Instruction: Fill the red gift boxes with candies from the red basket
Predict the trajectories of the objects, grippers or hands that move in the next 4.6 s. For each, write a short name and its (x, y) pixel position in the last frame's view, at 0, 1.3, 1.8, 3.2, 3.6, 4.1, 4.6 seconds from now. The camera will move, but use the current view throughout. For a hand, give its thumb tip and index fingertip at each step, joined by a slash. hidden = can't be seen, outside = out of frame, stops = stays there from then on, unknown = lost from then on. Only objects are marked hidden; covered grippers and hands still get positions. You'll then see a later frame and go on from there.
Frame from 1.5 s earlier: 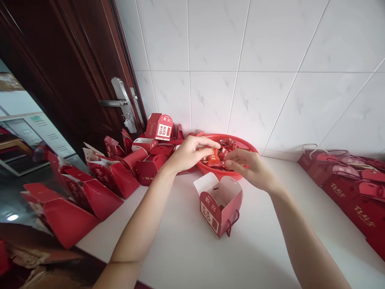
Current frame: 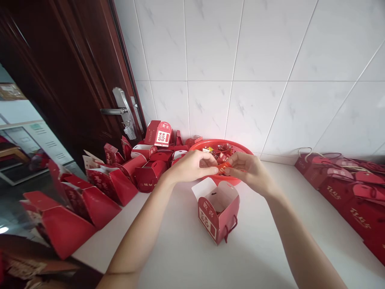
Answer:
red gift box with cord handle: (217, 211) (217, 202) (217, 202) (219, 225) stops
orange-red wrapped candy: (221, 169) (212, 198) hidden hidden hidden hidden hidden
left hand: (218, 171)/(216, 171) (202, 190)/(216, 182) (205, 188)/(216, 180) (220, 217)/(221, 213) (217, 214)/(220, 208) (223, 218)/(223, 213) (222, 220)/(221, 216)
right hand: (222, 169)/(228, 169) (227, 183)/(217, 181) (228, 187)/(228, 187) (230, 200)/(229, 187) (229, 203)/(229, 187) (230, 207)/(228, 187) (231, 209)/(228, 188)

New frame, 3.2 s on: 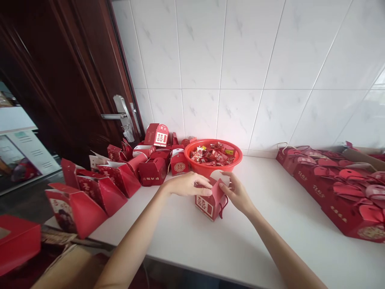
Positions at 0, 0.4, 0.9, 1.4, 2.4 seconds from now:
red gift box with cord handle: (212, 200) (211, 198) (213, 199) (212, 199) (222, 199)
left hand: (212, 193)/(213, 193) (209, 193)/(213, 190) (214, 195)/(215, 194) (214, 197)/(213, 196) (224, 195)/(220, 182)
right hand: (220, 183)/(219, 174) (220, 186)/(220, 175) (220, 189)/(219, 175) (221, 191)/(218, 175) (227, 184)/(223, 181)

